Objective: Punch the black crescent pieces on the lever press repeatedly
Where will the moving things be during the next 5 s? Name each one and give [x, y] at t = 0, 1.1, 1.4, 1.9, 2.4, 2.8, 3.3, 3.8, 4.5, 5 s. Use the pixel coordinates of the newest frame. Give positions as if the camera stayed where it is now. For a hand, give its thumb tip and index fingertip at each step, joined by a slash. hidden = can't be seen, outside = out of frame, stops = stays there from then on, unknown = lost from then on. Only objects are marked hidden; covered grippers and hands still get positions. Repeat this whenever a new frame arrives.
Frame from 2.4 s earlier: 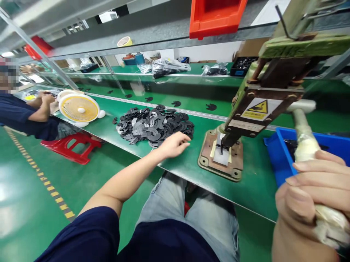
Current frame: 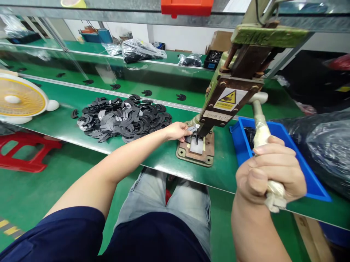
taped press lever handle: [262, 133] [345, 84] stops
thin black plastic strip: [197, 138] [193, 157] [193, 164] [195, 167] [209, 176] [242, 120] hidden hidden hidden hidden
black crescent piece: [195, 136] [194, 152] [192, 160] [192, 156] [199, 162] [241, 119] hidden hidden hidden hidden
black crescent piece: [190, 132] [182, 149] [182, 156] [186, 167] [200, 176] [241, 123] hidden hidden hidden hidden
left hand: [194, 134]/[188, 134] [190, 152]/[178, 153] [192, 161]/[179, 159] [190, 161]/[181, 156] [205, 169]/[196, 166] [175, 142]/[170, 146] [175, 146]/[172, 150] [176, 149]/[172, 151] stops
right hand: [255, 167]/[258, 175] [188, 159]/[191, 152] [187, 162]/[187, 162] [191, 169]/[188, 164] [208, 179]/[207, 174] [239, 123]/[240, 122] unknown

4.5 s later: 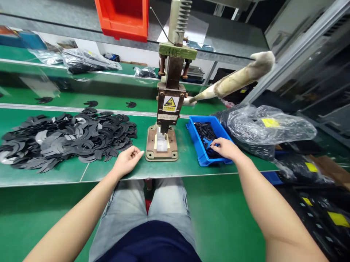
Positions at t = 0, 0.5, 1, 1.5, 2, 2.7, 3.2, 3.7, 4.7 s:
taped press lever handle: [221, 88] [221, 88] [221, 88] [221, 88] [221, 88] [223, 87] [195, 120] [196, 121] [196, 123]
thin black plastic strip: [211, 146] [213, 143] [173, 161] [161, 173] [161, 175] [159, 135] [158, 136] [161, 135] [161, 135]
left hand: [144, 153]/[139, 156] [143, 152]/[139, 155] [161, 167]/[163, 157] [156, 178]/[159, 173] [159, 175]/[158, 176] [157, 135]/[156, 135] [158, 138]/[161, 137] [110, 137]/[112, 132] [133, 123]/[129, 122]
right hand: [211, 147]/[211, 147] [213, 145]/[212, 144] [180, 161]/[181, 163] [167, 166]/[170, 171] [164, 168]/[167, 172] [270, 79]/[242, 65] [193, 138]/[199, 143] unknown

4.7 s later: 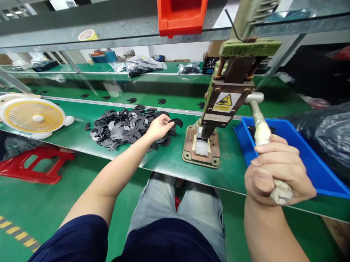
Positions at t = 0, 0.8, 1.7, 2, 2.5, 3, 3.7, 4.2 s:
black crescent piece: [177, 122] [189, 142] [197, 138] stops
black crescent piece: hidden hidden hidden hidden hidden hidden [178, 132] [185, 131]
left hand: [174, 123]/[171, 122] [188, 139]/[186, 136] [203, 137]/[198, 137] [203, 138]/[200, 138] [199, 139]/[201, 141] [163, 134]/[167, 129] [176, 136]/[176, 133] [185, 136]/[183, 136]

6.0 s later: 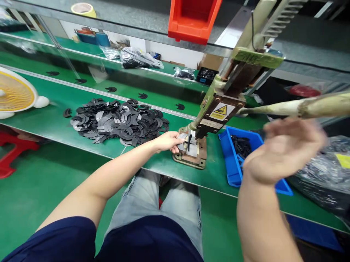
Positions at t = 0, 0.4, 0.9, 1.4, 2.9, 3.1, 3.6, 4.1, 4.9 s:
thin black plastic strip: [189, 142] [190, 160] [190, 163] [188, 166] hidden hidden hidden hidden hidden
black crescent piece: [189, 140] [189, 159] [185, 162] [185, 163] hidden hidden hidden hidden hidden
black crescent piece: [183, 139] [179, 156] [178, 162] [183, 171] hidden hidden hidden hidden hidden
thin black plastic strip: hidden hidden hidden hidden hidden hidden [244, 163] [226, 159] [191, 178]
left hand: [188, 140]/[181, 141] [188, 157]/[178, 158] [185, 155]/[177, 156] [188, 162]/[176, 167] [169, 152]/[164, 155] [171, 152]/[166, 154] [171, 152]/[166, 154] [172, 156]/[169, 155] [182, 181]/[183, 177]

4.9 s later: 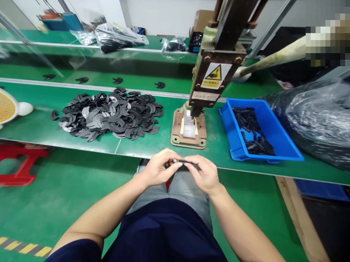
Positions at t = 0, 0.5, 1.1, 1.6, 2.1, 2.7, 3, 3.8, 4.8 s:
taped press lever handle: [301, 49] [301, 49] [274, 92] [250, 108] stops
thin black plastic strip: [183, 162] [179, 143] [192, 121] stops
black crescent piece: hidden hidden hidden hidden hidden hidden [175, 118] [186, 120] [188, 120]
left hand: [180, 165]/[181, 160] [182, 144]/[182, 137] [187, 123]/[190, 124] [162, 109]/[161, 104] [158, 112]/[152, 105] [152, 111]/[150, 105] [178, 113]/[171, 115] [193, 121]/[189, 119] [156, 112]/[154, 107]
right hand: [187, 166]/[185, 160] [239, 137]/[242, 125] [308, 111]/[302, 124] [240, 144]/[244, 152] [240, 144]/[245, 151] [241, 145]/[245, 151] [241, 145]/[245, 151] [244, 143]/[248, 152] [243, 146]/[247, 152]

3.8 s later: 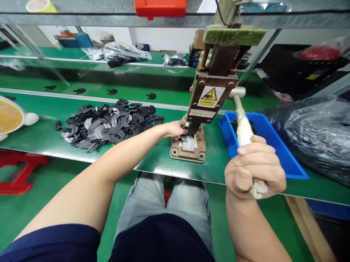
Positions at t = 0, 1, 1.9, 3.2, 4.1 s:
taped press lever handle: [244, 129] [243, 127] [242, 130] [317, 70] [317, 70]
thin black plastic strip: [189, 135] [189, 135] [189, 135] [183, 138] [185, 163]
black crescent piece: [184, 133] [186, 134] [186, 134] [185, 135] [182, 160]
black crescent piece: hidden hidden [177, 127] [176, 133] [173, 161]
left hand: [191, 133]/[187, 131] [155, 124]/[154, 119] [181, 128]/[175, 131] [182, 134]/[173, 138] [179, 154]/[171, 153]
right hand: [239, 165]/[244, 173] [238, 168]/[243, 171] [239, 167]/[244, 172] [249, 127]/[271, 110] [185, 164]/[183, 158]

